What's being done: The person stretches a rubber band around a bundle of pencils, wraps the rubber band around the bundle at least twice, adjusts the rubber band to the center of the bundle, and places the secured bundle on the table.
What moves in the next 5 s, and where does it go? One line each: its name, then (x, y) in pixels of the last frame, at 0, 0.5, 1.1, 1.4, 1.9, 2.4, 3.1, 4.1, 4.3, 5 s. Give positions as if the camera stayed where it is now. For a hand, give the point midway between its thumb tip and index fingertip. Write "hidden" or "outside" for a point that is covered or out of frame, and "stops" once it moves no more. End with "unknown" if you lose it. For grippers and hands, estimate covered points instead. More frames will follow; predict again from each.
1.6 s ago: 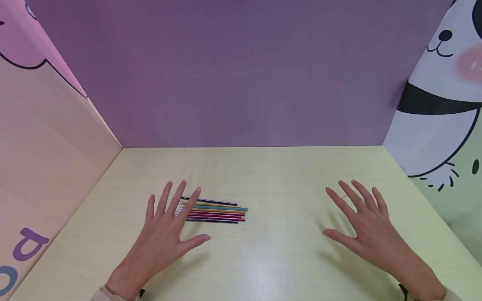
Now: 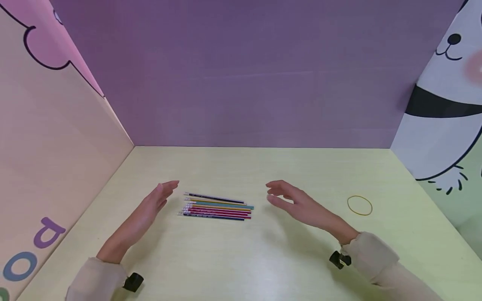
left hand: (165, 183) (158, 178) (161, 177) (162, 178) (170, 179) (174, 182) (177, 186) (181, 188) stops
right hand: (260, 191) (255, 187) (236, 183) (231, 184) (231, 182) (234, 181) (237, 182) (237, 186) stops

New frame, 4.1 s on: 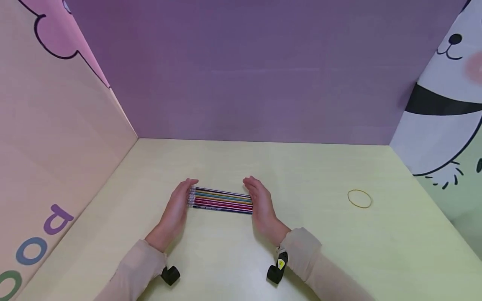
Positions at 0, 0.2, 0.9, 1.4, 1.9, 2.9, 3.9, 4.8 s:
left hand: (187, 180) (188, 179) (185, 181) (188, 180) (188, 180) (191, 180) (196, 186) (199, 200)
right hand: (241, 178) (244, 177) (244, 179) (241, 180) (242, 180) (241, 179) (235, 188) (233, 207)

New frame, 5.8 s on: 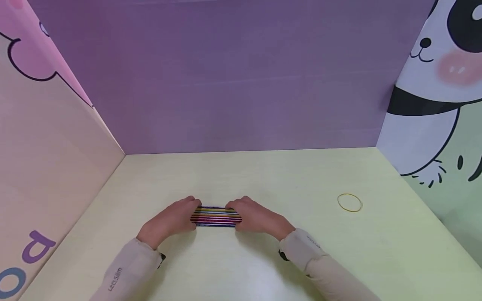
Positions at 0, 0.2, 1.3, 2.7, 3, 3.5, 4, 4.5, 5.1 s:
bundle of colored pencils: (215, 217) (215, 217) (214, 217) (218, 220) (221, 217) (226, 209) (233, 213) (235, 215) (243, 206)
left hand: (192, 216) (191, 216) (189, 217) (196, 222) (199, 222) (205, 218) (221, 226) (229, 229) (238, 220)
right hand: (226, 217) (227, 216) (229, 217) (233, 221) (235, 217) (239, 208) (245, 195) (237, 186) (239, 175)

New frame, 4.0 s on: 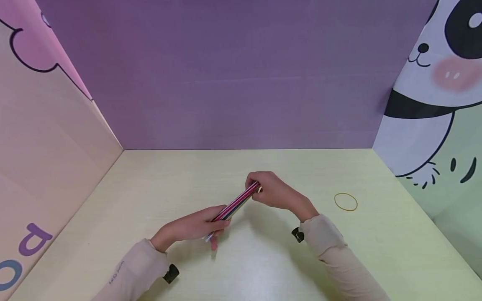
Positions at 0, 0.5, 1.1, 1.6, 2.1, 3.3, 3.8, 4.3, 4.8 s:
bundle of colored pencils: (233, 210) (235, 211) (243, 203) (250, 199) (252, 203) (233, 197) (231, 203) stops
left hand: (221, 222) (229, 225) (238, 216) (243, 214) (251, 220) (234, 206) (233, 207) (228, 204) (229, 204)
right hand: (245, 192) (237, 183) (240, 172) (243, 164) (243, 164) (242, 160) (230, 173) (243, 152) (230, 163)

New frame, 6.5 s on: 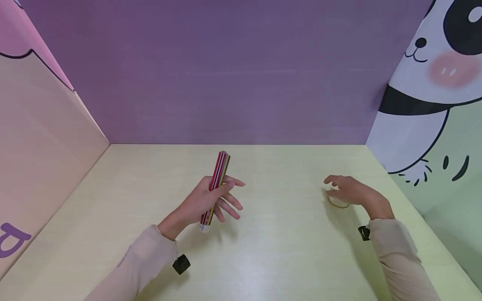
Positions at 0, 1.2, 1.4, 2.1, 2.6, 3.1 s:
bundle of colored pencils: (215, 191) (218, 197) (217, 198) (217, 197) (217, 198) (223, 201)
yellow rubber band: (338, 199) (338, 198) (335, 190) (334, 182) (322, 182) (318, 177)
left hand: (233, 184) (236, 187) (235, 186) (232, 186) (232, 188) (238, 193)
right hand: (317, 188) (332, 187) (329, 181) (325, 171) (312, 179) (307, 175)

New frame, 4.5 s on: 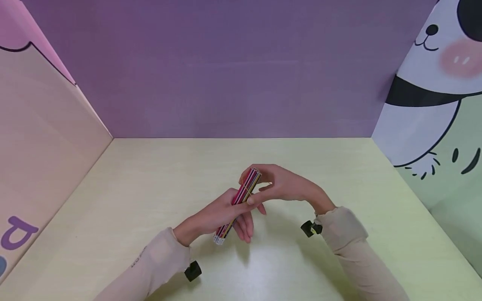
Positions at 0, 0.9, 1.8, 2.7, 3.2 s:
bundle of colored pencils: (237, 207) (220, 189) (221, 189) (232, 202) (226, 201)
yellow rubber band: (246, 192) (243, 177) (249, 182) (254, 188) (245, 193)
left hand: (254, 208) (236, 188) (236, 190) (231, 203) (221, 203)
right hand: (238, 192) (254, 181) (252, 188) (248, 189) (246, 199)

